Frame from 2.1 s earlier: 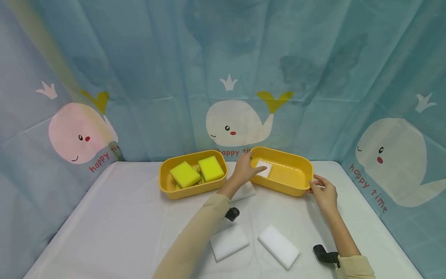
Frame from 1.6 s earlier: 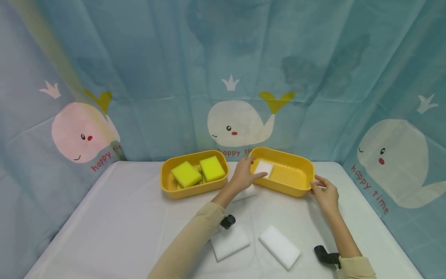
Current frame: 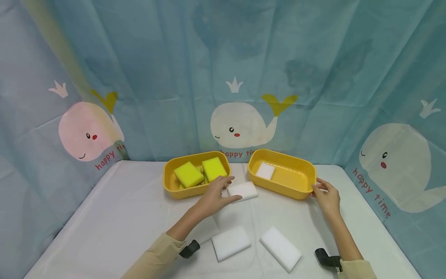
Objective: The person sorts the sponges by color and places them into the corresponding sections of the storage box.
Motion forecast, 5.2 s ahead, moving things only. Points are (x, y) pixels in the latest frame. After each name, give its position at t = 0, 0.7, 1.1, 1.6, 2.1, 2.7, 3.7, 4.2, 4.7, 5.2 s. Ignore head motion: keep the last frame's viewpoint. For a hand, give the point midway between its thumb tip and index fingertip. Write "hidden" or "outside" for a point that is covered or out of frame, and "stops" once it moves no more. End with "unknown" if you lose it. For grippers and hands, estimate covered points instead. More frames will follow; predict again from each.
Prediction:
white rectangular sponge: (203, 232) (203, 232) (203, 232) (203, 232) (201, 233) (203, 226) (220, 210) (229, 205) (241, 199) (247, 197)
left hand: (234, 188) (217, 200) (208, 212) (206, 225) (204, 231) (205, 222) (221, 206) (231, 201) (240, 197) (249, 194)

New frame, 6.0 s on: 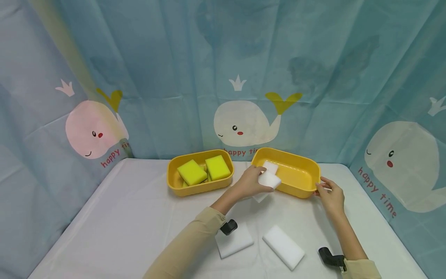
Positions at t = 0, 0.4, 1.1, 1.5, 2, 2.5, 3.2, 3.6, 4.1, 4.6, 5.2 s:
white rectangular sponge: (266, 185) (272, 179) (279, 174) (281, 170) (287, 167) (290, 166) (290, 176) stops
left hand: (267, 181) (272, 176) (278, 169) (280, 165) (287, 167) (289, 163) (283, 163) (278, 166) (270, 175) (262, 188) (247, 202)

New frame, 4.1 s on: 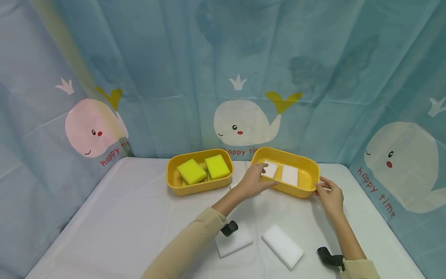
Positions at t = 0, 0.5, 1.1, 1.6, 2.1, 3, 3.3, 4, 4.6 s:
white rectangular sponge: (233, 240) (233, 240) (233, 240) (233, 240) (233, 240) (233, 239) (234, 237) (236, 228) (244, 216)
left hand: (270, 175) (262, 187) (246, 202) (242, 218) (242, 231) (240, 236) (240, 233) (241, 225) (248, 213)

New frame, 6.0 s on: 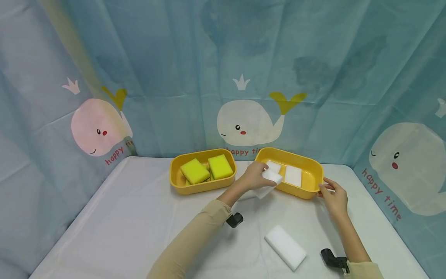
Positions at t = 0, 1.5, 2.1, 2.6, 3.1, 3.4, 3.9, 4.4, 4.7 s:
white rectangular sponge: (268, 183) (274, 164) (275, 162) (272, 168) stops
left hand: (269, 177) (273, 163) (274, 161) (272, 156) (269, 156) (266, 160) (262, 169) (256, 175) (253, 179)

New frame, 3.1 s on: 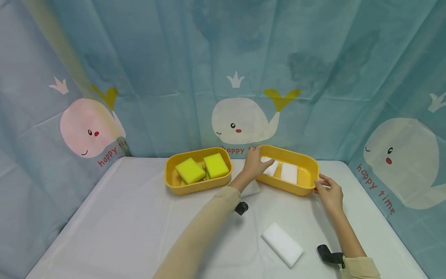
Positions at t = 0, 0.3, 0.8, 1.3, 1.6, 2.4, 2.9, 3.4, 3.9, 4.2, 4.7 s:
white rectangular sponge: (249, 188) (249, 188) (249, 188) (249, 188) (249, 188) (246, 186) (246, 187) (249, 187) (253, 188) (257, 187) (264, 185)
left hand: (264, 154) (262, 158) (258, 168) (252, 173) (249, 178) (247, 187) (248, 186) (251, 188) (256, 188) (259, 186) (264, 183)

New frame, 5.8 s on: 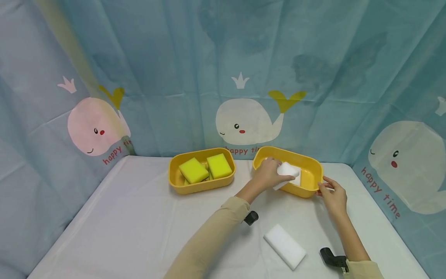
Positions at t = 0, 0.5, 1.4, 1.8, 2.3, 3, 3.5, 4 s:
white rectangular sponge: (286, 174) (290, 170) (299, 164) (300, 163) (295, 174) stops
left hand: (285, 172) (289, 170) (299, 166) (300, 164) (300, 165) (293, 172) (288, 186) (285, 207)

